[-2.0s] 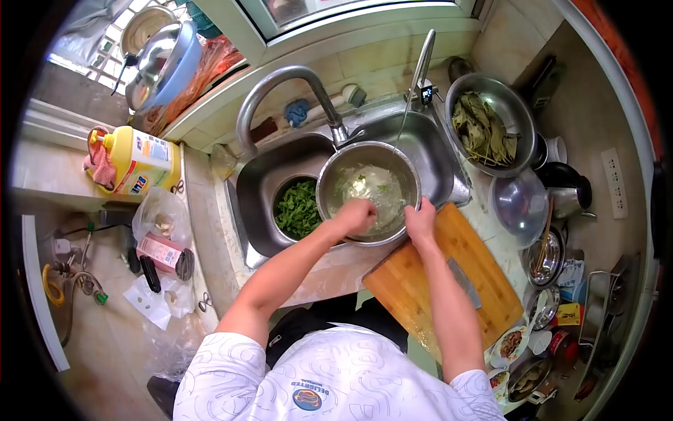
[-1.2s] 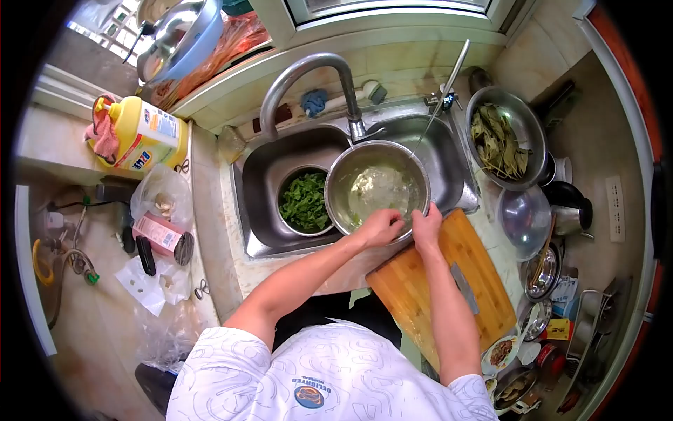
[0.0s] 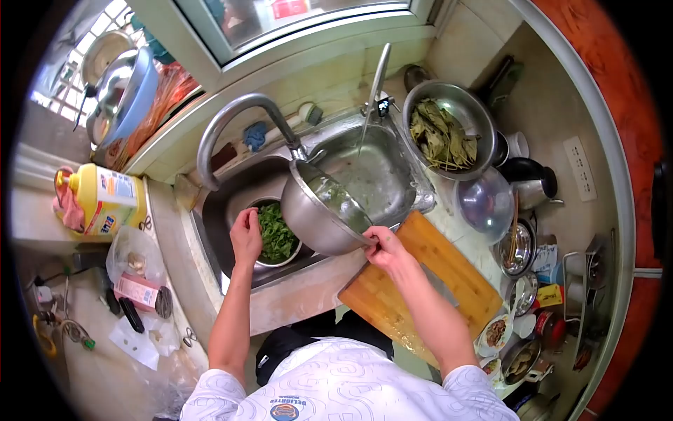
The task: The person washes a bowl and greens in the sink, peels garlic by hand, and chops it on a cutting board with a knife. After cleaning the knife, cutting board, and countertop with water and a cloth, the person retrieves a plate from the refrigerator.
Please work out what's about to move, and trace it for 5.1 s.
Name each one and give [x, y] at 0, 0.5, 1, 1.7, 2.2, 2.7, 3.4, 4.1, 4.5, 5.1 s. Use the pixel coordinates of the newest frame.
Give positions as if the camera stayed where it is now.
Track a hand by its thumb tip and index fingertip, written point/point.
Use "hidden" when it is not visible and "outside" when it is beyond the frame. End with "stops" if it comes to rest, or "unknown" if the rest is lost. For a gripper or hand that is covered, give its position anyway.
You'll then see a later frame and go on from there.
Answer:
large stainless steel bowl: [326, 208] [336, 206] [312, 211] [341, 208] [369, 185] [354, 202] [348, 203] [352, 196] [356, 203] [351, 210]
left hand: [255, 213]/[255, 212] [299, 157]/[298, 178] [276, 225]/[277, 230] [295, 226]/[295, 231] [330, 197]/[329, 194] [330, 147]/[333, 149] [289, 200]/[293, 202] [310, 226]/[309, 221] [317, 232]/[313, 236] [265, 221]/[258, 213]
right hand: [364, 234]/[375, 232] [368, 231]/[374, 232] [374, 167]/[366, 182] [371, 183]/[379, 181] [406, 190]/[416, 205] [373, 222]/[378, 227] [382, 223]/[382, 219] [389, 222]/[393, 222] [382, 235]/[378, 230] [379, 237]/[376, 231]

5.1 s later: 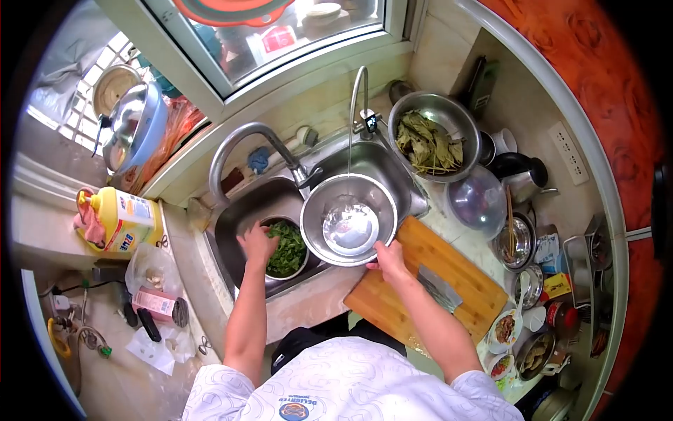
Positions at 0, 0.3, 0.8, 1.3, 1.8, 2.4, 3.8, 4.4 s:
large stainless steel bowl: [348, 219] [346, 219] [341, 222] stops
left hand: [272, 235]/[265, 229] [283, 245]/[282, 243] [277, 242]/[275, 239] [312, 250]/[311, 243] [294, 246]/[291, 238] [267, 290]/[258, 282] [301, 254]/[285, 231] [282, 243]/[276, 233]

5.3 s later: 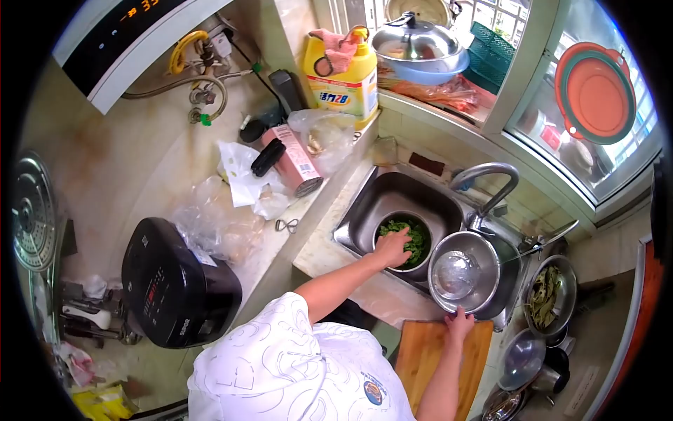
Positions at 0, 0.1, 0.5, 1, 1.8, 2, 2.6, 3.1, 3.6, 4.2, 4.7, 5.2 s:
large stainless steel bowl: [464, 273] [464, 272] [464, 272] [440, 263] [448, 267] [462, 274] [464, 273] [464, 273] [464, 273] [465, 275] [467, 275] [474, 279]
left hand: [408, 254]/[410, 241] [407, 255]/[408, 242] [442, 262]/[432, 262] [407, 259]/[410, 253] [418, 262]/[420, 255] [431, 267]/[436, 260] [434, 262]/[435, 258] [401, 254]/[402, 237] [392, 261]/[393, 250] [514, 235]/[521, 231] [516, 240]/[517, 235] [469, 248]/[472, 245]
right hand: [460, 305]/[462, 306] [458, 305]/[460, 306] [459, 305]/[461, 306] [485, 286]/[487, 281] [489, 276]/[477, 283] [483, 293]/[482, 297] [473, 306]/[474, 306] [465, 304]/[467, 302] [469, 305]/[471, 303] [468, 306]/[469, 304] [469, 308]/[471, 304] [476, 312]/[476, 308]

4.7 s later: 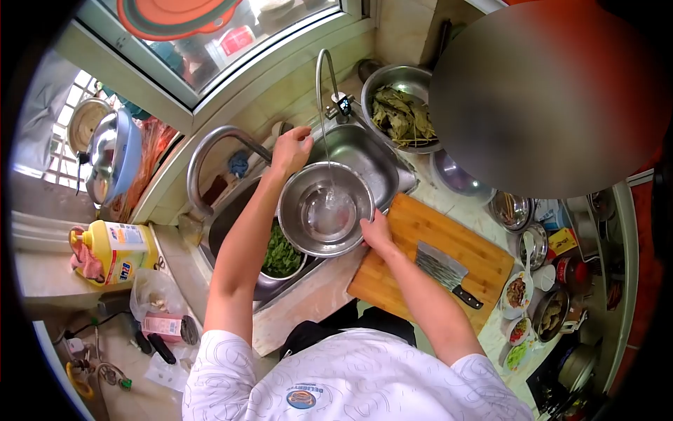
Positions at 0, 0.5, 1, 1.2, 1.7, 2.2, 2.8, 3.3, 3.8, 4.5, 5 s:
large stainless steel bowl: [326, 208] [332, 205] [334, 208] [337, 208] [338, 200] [337, 199] [336, 198] [350, 198] [479, 230] [531, 199] [529, 197]
small filter tap handle with display: [344, 104] [344, 104] [344, 104] [349, 104] [354, 101] [353, 94] [351, 92] [346, 98] [342, 105] stops
left hand: [311, 139]/[308, 132] [279, 217]/[279, 210] [322, 120]/[324, 114] [345, 120]/[353, 112] [354, 112]/[350, 114] [355, 107]/[351, 109] [351, 105]/[346, 102] [352, 98]/[359, 84] [310, 204]/[313, 191] [308, 276]/[302, 262] [274, 271]/[272, 265]
right hand: [364, 219]/[363, 212] [371, 216]/[368, 213] [373, 221]/[371, 218] [375, 223]/[374, 218] [373, 218]/[371, 216] [371, 219]/[371, 217] [371, 222]/[368, 215] [382, 226]/[382, 226] [495, 270]/[495, 266] [536, 232]/[536, 232] [533, 230]/[524, 233]

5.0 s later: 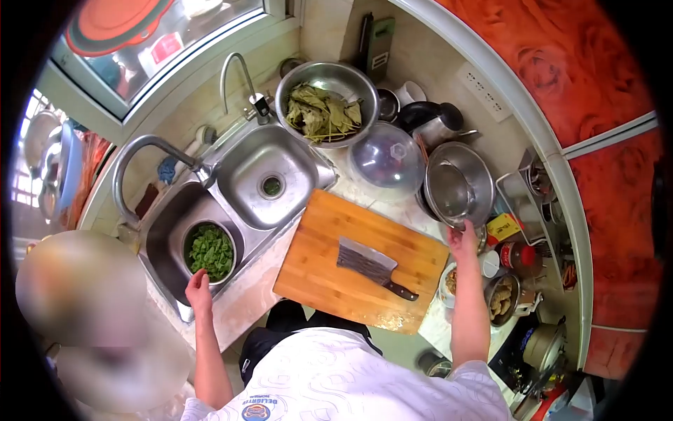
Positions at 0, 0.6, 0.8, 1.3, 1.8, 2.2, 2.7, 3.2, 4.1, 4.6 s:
steel bowl of fresh leafy greens: [209, 252] [203, 253] [207, 252] [194, 246] [207, 245] [210, 235] [179, 247] [171, 252] [174, 243] [172, 240]
left hand: [204, 275]/[203, 270] [195, 273]/[187, 281] [197, 272]/[190, 277] [196, 275]/[197, 274] [185, 264]/[176, 259] [245, 235]/[210, 205] [210, 229]/[182, 222] [212, 240]/[202, 224] [192, 222]/[185, 212] [192, 221]/[172, 206]
right hand: [466, 218]/[457, 221] [469, 215]/[455, 223] [471, 216]/[455, 226] [392, 235]/[390, 239] [253, 251]/[253, 235] [233, 239]/[237, 205] [194, 256]/[176, 221] [196, 269]/[169, 236] [196, 272]/[160, 235] [191, 277]/[150, 242]

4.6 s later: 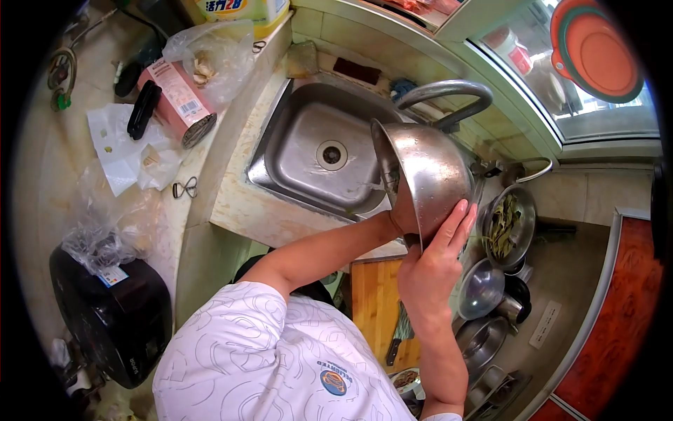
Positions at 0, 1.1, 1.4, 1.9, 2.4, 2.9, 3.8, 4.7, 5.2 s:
steel bowl of fresh leafy greens: [423, 184] [433, 222] [436, 222] [439, 233] [446, 277] [442, 273] [432, 253] [435, 234] [411, 189]
left hand: [454, 207]/[460, 178] [380, 149]/[383, 151] [301, 163]/[298, 162] [338, 183]/[340, 180] [416, 173]/[433, 161] [381, 115]/[385, 118] [447, 174]/[441, 178] [371, 164]/[374, 156] [406, 215]/[420, 195]
right hand: [423, 244]/[468, 201] [439, 260]/[441, 248] [441, 256]/[443, 246] [441, 268]/[443, 261] [439, 316]/[444, 311] [438, 312]/[441, 303] [429, 290]/[431, 281] [433, 270]/[433, 259] [412, 235]/[446, 218]

